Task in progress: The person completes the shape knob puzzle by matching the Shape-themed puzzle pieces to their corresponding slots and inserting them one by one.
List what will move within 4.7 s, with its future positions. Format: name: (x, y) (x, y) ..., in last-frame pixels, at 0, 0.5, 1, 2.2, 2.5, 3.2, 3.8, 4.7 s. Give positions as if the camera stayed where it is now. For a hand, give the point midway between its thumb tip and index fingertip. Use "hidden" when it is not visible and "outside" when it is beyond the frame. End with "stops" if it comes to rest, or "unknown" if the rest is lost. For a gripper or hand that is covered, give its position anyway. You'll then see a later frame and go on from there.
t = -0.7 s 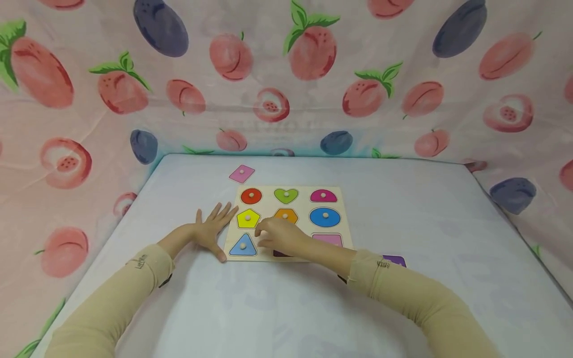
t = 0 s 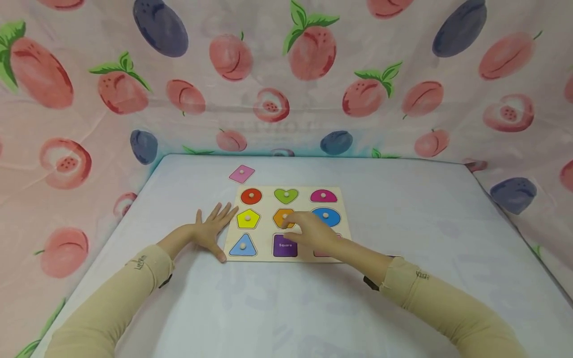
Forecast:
purple square puzzle piece: (394, 266) (394, 266) (394, 266) (394, 266) (394, 267) (390, 259) (371, 248) (343, 237)
right hand: (284, 233) (309, 232) (342, 237) (387, 264) (392, 267) (388, 261) (370, 250) (342, 237)

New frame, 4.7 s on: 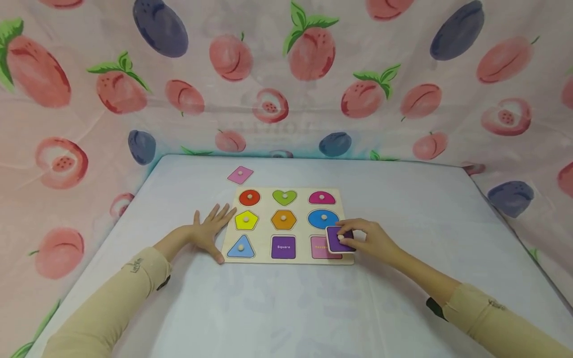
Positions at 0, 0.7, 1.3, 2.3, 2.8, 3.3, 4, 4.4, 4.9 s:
purple square puzzle piece: (341, 239) (318, 234) (297, 232) (285, 246) stops
right hand: (340, 239) (316, 233) (296, 232) (282, 245) (282, 245) (282, 245) (282, 246) (278, 241) (266, 217)

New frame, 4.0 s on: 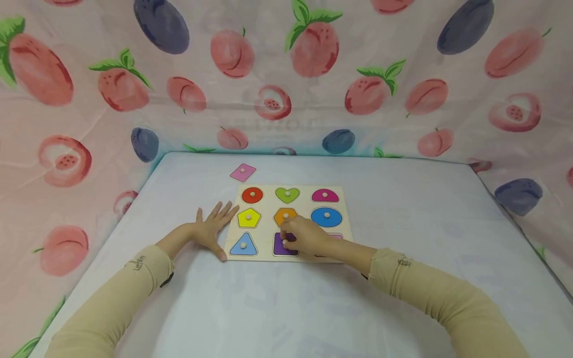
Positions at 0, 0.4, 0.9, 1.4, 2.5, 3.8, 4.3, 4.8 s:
purple square puzzle piece: (286, 244) (272, 228) stops
right hand: (284, 244) (280, 239) (268, 215) (253, 198) (234, 168) (246, 172) (249, 171) (256, 170)

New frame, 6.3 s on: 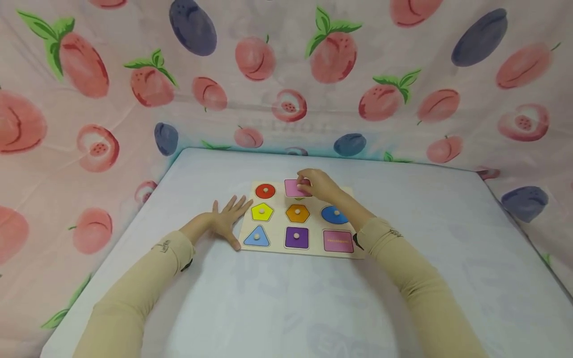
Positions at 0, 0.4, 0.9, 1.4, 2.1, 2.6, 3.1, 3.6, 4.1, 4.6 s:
pink rectangle puzzle piece: (298, 188) (307, 193) (314, 204) (328, 217) (337, 235) (337, 244) stops
right hand: (298, 186) (308, 192) (315, 202) (328, 218) (338, 236) (337, 245) (336, 246) (337, 247) (337, 246) (366, 229)

